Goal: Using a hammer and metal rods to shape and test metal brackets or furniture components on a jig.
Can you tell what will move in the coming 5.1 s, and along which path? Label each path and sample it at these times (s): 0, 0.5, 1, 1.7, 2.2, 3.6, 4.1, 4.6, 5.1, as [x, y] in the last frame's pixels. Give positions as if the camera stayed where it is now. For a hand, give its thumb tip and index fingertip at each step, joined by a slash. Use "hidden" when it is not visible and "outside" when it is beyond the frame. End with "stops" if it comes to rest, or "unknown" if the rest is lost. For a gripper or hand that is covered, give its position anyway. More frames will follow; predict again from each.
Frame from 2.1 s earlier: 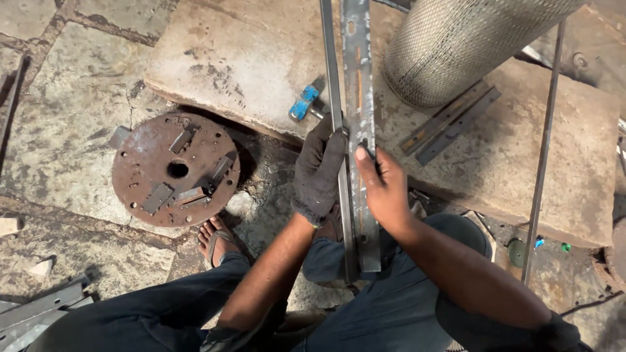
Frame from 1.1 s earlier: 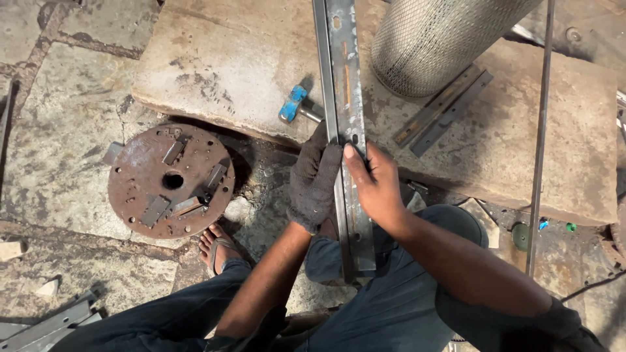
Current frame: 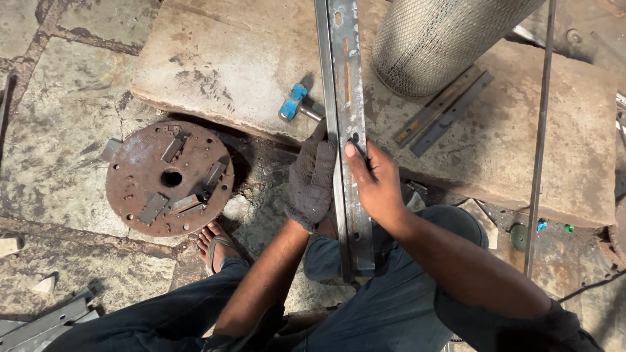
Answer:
flat slotted steel bar: [353, 119] [354, 117] [366, 116] [360, 123] [360, 123] [352, 125] [320, 141] [274, 140] [276, 149]
square steel rod: [332, 122] [330, 125] [326, 126] [341, 128] [340, 129] [329, 130] [289, 229] [300, 236] [300, 236]
left hand: [329, 147]/[324, 124] [329, 144]/[330, 122] [326, 146]/[326, 126] [340, 152]/[338, 132] [340, 151]/[338, 131] [329, 149]/[328, 136] [289, 222]/[282, 226] [243, 183]/[216, 179] [274, 212]/[275, 219]
right hand: [348, 149]/[346, 158] [354, 146]/[347, 154] [370, 140]/[366, 139] [359, 145]/[362, 146] [360, 144]/[361, 145] [359, 139]/[357, 141] [322, 161]/[325, 149] [294, 161]/[292, 147] [290, 174]/[273, 170]

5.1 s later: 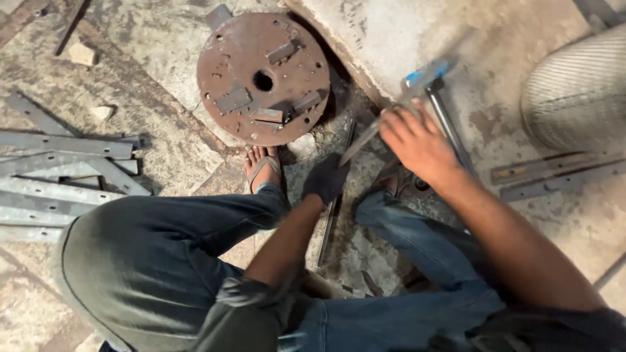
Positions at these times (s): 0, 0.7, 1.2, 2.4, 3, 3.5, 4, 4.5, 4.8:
flat slotted steel bar: [403, 101] [291, 95] [299, 89] [298, 75] [294, 88] [322, 87] [296, 87] [297, 69] [304, 84]
blue-headed hammer: [440, 110] [437, 121] [390, 129] [404, 43] [415, 57] [310, 103] [408, 3] [330, 92] [344, 66]
left hand: [352, 161]/[345, 166] [316, 149]/[316, 158] [322, 135]/[323, 140] [327, 136]/[329, 146] [323, 124]/[326, 136] [327, 137]/[328, 148] [326, 149]/[328, 159] [329, 144]/[328, 153] [340, 137]/[341, 147]
right hand: [403, 137]/[392, 123] [437, 157]/[452, 150] [391, 174]/[394, 187] [361, 110]/[360, 115] [383, 137]/[388, 139] [331, 143]/[346, 142] [372, 85]/[390, 63] [347, 145]/[362, 147] [357, 132]/[366, 139]

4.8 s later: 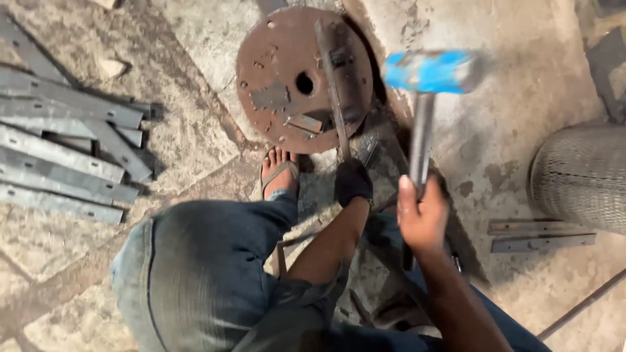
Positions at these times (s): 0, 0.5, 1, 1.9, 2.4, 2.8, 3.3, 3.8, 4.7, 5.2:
flat slotted steel bar: [334, 94] [338, 84] [349, 104] [430, 113] [454, 111] [469, 110] [469, 110] [469, 110] [452, 121] [473, 214]
blue-headed hammer: [424, 117] [376, 129] [472, 129] [476, 155] [482, 178] stops
rusty round metal jig: [305, 82] [305, 82] [305, 82] [305, 82] [305, 82] [300, 97] [309, 72] [309, 81] [318, 80] [318, 80]
left hand: [357, 162]/[354, 171] [357, 161]/[355, 172] [361, 170]/[358, 178] [416, 185]/[407, 192] [281, 83]/[250, 77] [249, 95]/[230, 118] [254, 58]/[224, 66] [259, 58]/[231, 66] [350, 84]/[334, 69] [440, 148]/[451, 165]
right hand: [402, 183]/[407, 191] [371, 178]/[388, 171] [418, 183]/[433, 176] [462, 178]/[478, 181] [436, 135]/[459, 127] [361, 109]/[357, 118] [362, 121]/[353, 128] [358, 124]/[353, 131] [410, 178]/[421, 171] [416, 258]/[425, 241]

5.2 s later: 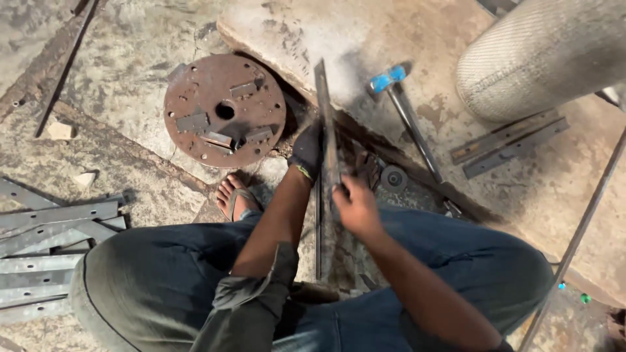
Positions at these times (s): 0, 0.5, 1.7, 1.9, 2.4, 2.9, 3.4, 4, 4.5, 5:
flat slotted steel bar: [330, 132] [384, 143] [433, 132] [432, 133] [429, 131] [433, 132] [437, 132] [437, 134] [487, 117] [434, 156]
square steel rod: [319, 210] [319, 210] [334, 182] [355, 137] [400, 129] [406, 131] [409, 132] [411, 131] [411, 130] [394, 130]
left hand: [319, 112]/[336, 120] [366, 114]/[391, 129] [335, 185]/[336, 181] [358, 135]/[353, 140] [405, 123]/[412, 103] [409, 127]/[412, 107] [413, 126]/[412, 107] [416, 129]/[413, 111] [413, 129]/[417, 106] [394, 123]/[403, 108]
right hand: [335, 185]/[339, 173] [385, 196]/[373, 187] [402, 189]/[405, 182] [404, 188]/[408, 175] [403, 185]/[418, 160] [404, 184]/[419, 160] [406, 183]/[422, 159] [406, 185]/[424, 162] [396, 202]/[432, 180] [416, 209]/[395, 177]

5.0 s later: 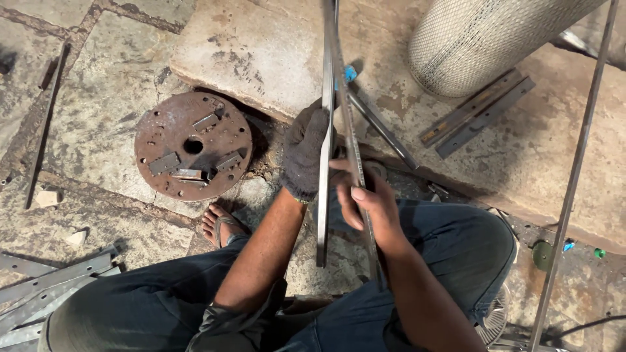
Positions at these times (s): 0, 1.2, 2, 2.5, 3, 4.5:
flat slotted steel bar: [350, 137] [364, 123] [367, 124] [367, 124] [367, 123] [253, 142]
square steel rod: [327, 122] [332, 133] [349, 133] [353, 131] [354, 131] [233, 216]
left hand: [322, 116]/[332, 100] [345, 125]/[347, 116] [349, 124]/[349, 111] [350, 124]/[350, 110] [348, 123]/[349, 110] [285, 190]/[297, 188]
right hand: [357, 190]/[337, 165] [359, 166]/[355, 173] [359, 164]/[356, 173] [359, 164]/[355, 172] [359, 165]/[354, 168] [271, 170]/[278, 169]

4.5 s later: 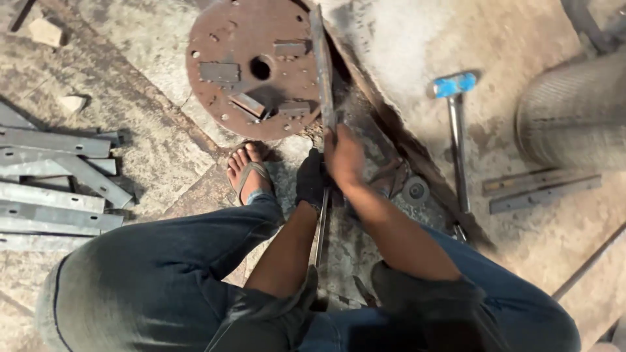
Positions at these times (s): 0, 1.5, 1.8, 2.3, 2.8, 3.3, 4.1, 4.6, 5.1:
flat slotted steel bar: [325, 83] [293, 65] [300, 63] [306, 75] [305, 51] [288, 51] [307, 86] [304, 88] [295, 50]
square steel rod: [322, 225] [299, 155] stops
blue-headed hammer: [457, 119] [393, 53] [317, 65] [409, 32] [360, 100] [328, 71] [332, 77] [424, 10] [343, 89]
left hand: [316, 152]/[329, 156] [309, 124]/[306, 131] [313, 130]/[310, 140] [320, 149]/[318, 157] [322, 114]/[319, 124] [314, 119]/[311, 127] [317, 152]/[312, 160] [318, 157]/[315, 164] [310, 120]/[308, 130]
right hand: [327, 131]/[334, 133] [376, 119]/[379, 127] [332, 103]/[344, 112] [361, 95]/[365, 105] [359, 143]/[361, 156] [333, 111]/[342, 123] [333, 115]/[342, 125] [373, 88]/[370, 100] [343, 127]/[352, 137]

